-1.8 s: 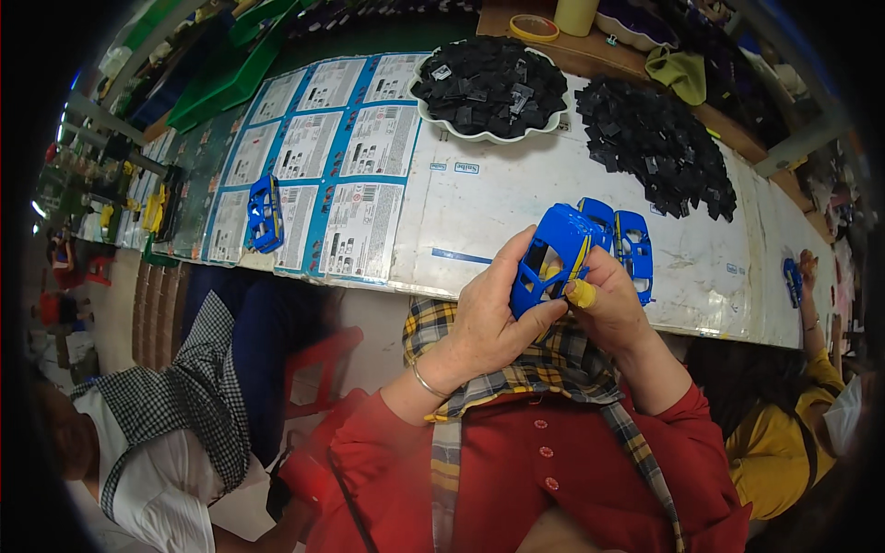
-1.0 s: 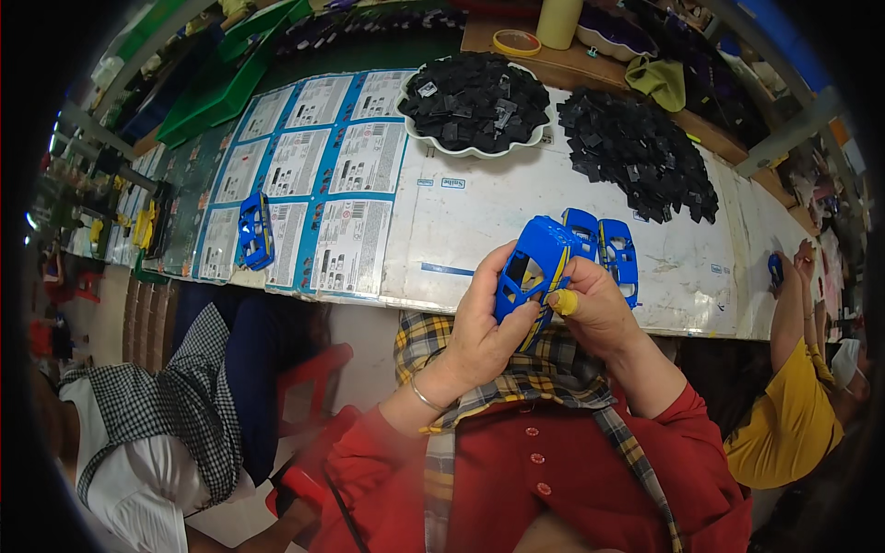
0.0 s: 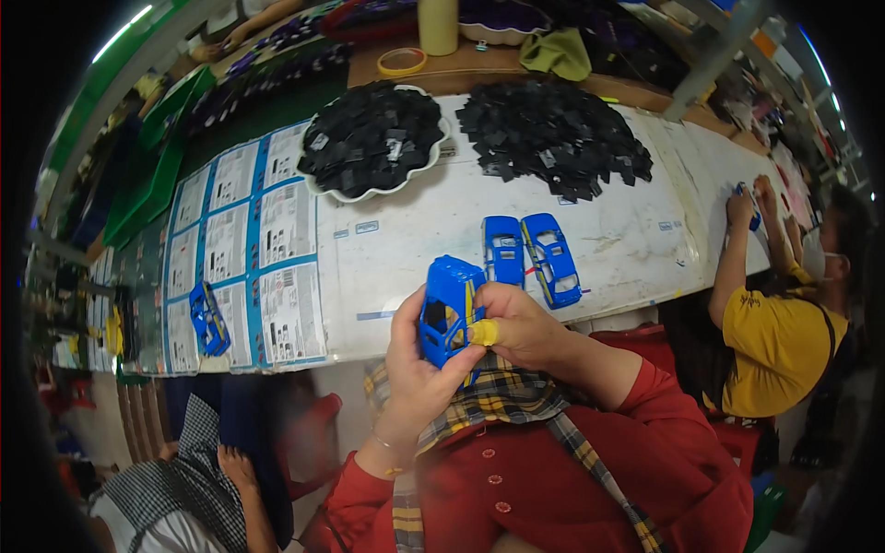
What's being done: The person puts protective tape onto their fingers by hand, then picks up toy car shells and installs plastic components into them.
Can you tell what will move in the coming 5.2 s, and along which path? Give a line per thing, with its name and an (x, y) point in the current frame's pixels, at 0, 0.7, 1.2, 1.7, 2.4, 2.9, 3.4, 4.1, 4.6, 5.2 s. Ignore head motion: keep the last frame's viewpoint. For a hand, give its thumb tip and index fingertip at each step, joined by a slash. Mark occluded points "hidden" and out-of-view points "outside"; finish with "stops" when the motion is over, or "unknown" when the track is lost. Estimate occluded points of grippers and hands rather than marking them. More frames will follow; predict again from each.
blue toy car shell: (452, 312) (462, 299) (438, 296) (408, 291) (230, 287) (237, 288) (241, 300) (241, 300) hidden hidden
left hand: (482, 347)/(434, 286) (488, 336)/(443, 276) (452, 333)/(416, 280) (408, 319)/(379, 264) (244, 297)/(209, 290) (244, 288)/(215, 277) (466, 323)/(455, 300) (453, 319)/(438, 334) (435, 270)/(422, 289) (402, 277)/(380, 296)
right hand: (465, 328)/(447, 316) (490, 315)/(458, 294) (458, 318)/(428, 299) (507, 293)/(469, 272) (534, 332)/(504, 296) (522, 346)/(492, 328) (506, 405)/(499, 395) (468, 410)/(469, 394) (558, 285)/(564, 278) (605, 255)/(607, 262)

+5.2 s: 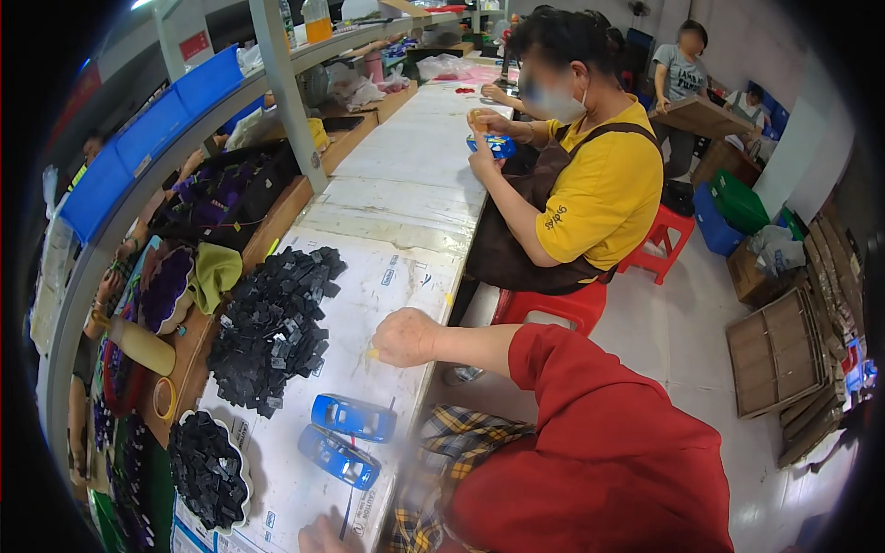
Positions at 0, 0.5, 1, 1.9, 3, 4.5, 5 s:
left hand: (322, 520)/(328, 542) (325, 521)/(332, 545) (329, 519)/(336, 541) (325, 510)/(330, 530) (327, 519)/(335, 535) (340, 507)/(347, 521) (338, 504)/(344, 520)
right hand: (383, 352)/(393, 348) (385, 352)/(393, 346) (384, 360)/(396, 358) (382, 371)/(389, 369) (389, 396)/(396, 391) (393, 380)/(404, 377) (390, 381)/(401, 378)

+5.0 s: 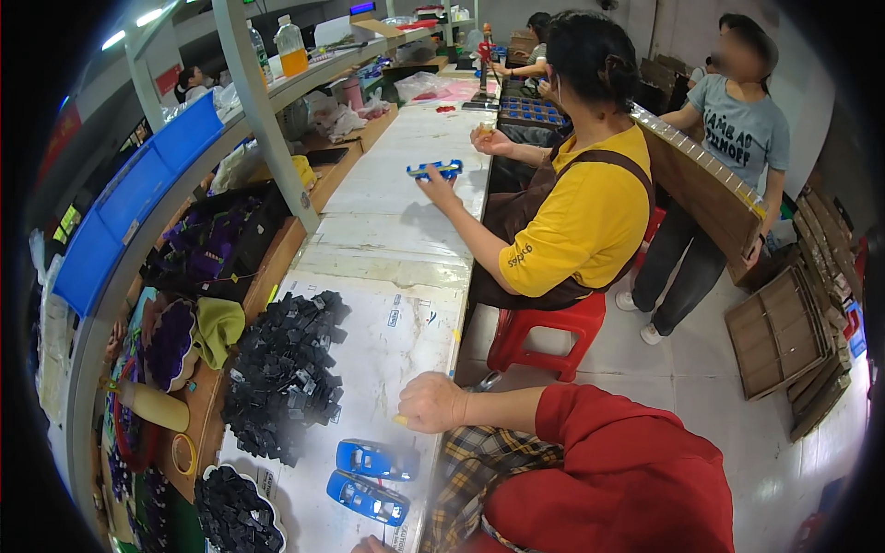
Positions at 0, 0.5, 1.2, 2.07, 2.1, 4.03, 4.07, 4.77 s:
blue toy car shell: (368, 499) (368, 499) (368, 499) (368, 499) (368, 499) (350, 517) (350, 517) outside
blue toy car shell: (436, 170) (436, 170) (436, 170) (436, 170) (436, 170) (363, 504) (362, 504) (370, 485)
left hand: (371, 539)/(378, 552) (371, 538)/outside (370, 538)/(376, 552) (374, 541)/(380, 550) (375, 542)/(382, 549) (359, 523)/(334, 517) (358, 523)/(334, 516) outside
right hand: (407, 418)/(418, 414) (403, 419)/(413, 414) (402, 420)/(413, 414) (411, 419)/(417, 414) (413, 418)/(419, 412) (408, 482)/(374, 456) (407, 483)/(372, 458) (388, 475)/(364, 453)

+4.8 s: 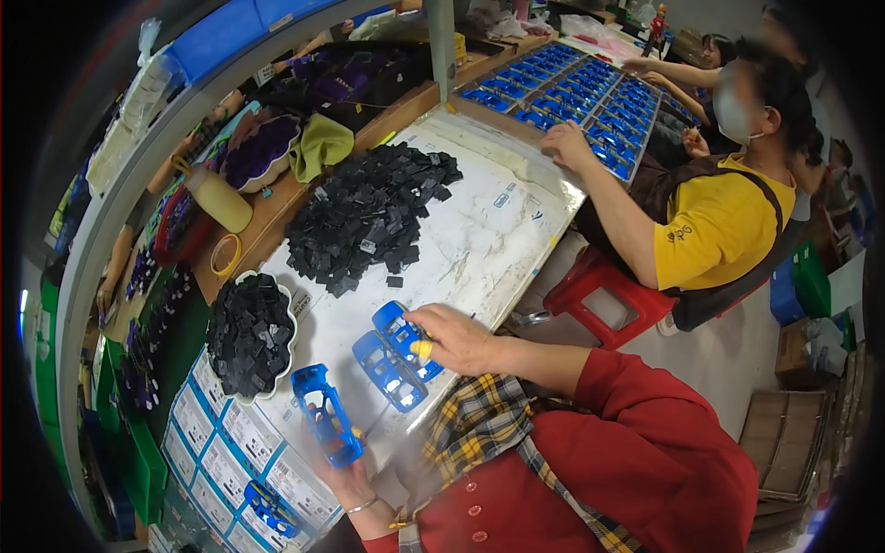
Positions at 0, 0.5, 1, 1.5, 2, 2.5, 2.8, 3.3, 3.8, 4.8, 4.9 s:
blue toy car shell: (326, 415) (333, 426) (343, 442) (349, 443) (353, 439) (358, 418) (361, 423) (353, 431) (353, 432) (374, 457) (365, 457)
small black plastic window piece: hidden hidden hidden hidden (390, 281) (373, 322) (344, 403) (342, 420) (339, 417) (353, 457) hidden
left hand: (306, 433)/(312, 410) (304, 462)/(312, 422) (333, 470)/(321, 434) (336, 465)/(327, 430) (344, 456)/(334, 427) (342, 439)/(342, 406) (343, 440)/(346, 410) (332, 450)/(338, 418) (337, 451)/(337, 418) (388, 481)/(336, 447) (373, 480)/(333, 447)
right hand: (423, 344)/(411, 312) (454, 296)/(443, 290) (458, 293)/(448, 290) (457, 302)/(442, 297) (406, 277)/(396, 272) (384, 330)/(375, 327) (355, 405)/(343, 402) (355, 422)/(345, 423) (350, 416)/(343, 419) (357, 446)/(354, 431) (338, 415)/(327, 406)

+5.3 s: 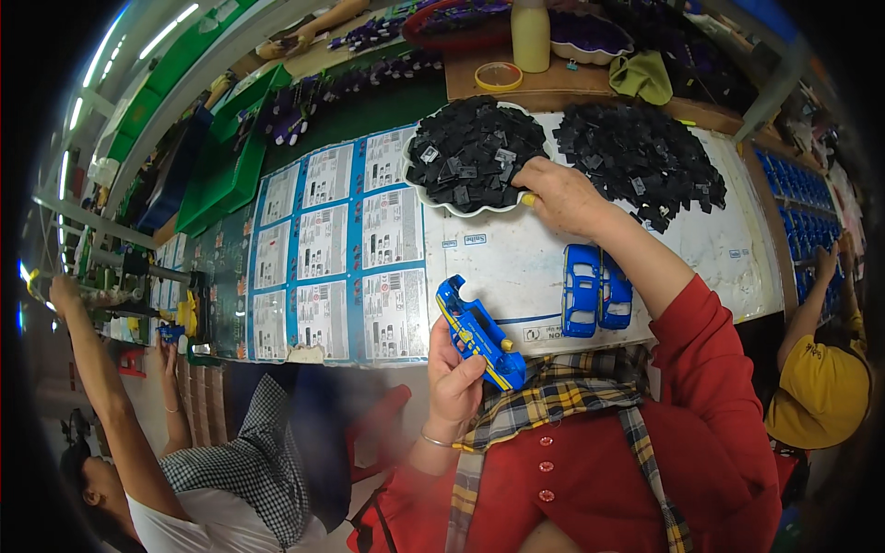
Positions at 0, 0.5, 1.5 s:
blue toy car shell: (478, 335) (474, 331) (457, 335)
left hand: (481, 356)/(467, 308) (466, 352)/(454, 305) (462, 360)/(438, 310)
right hand: (538, 195)/(520, 181) (516, 195)/(512, 183) (522, 279)/(519, 274)

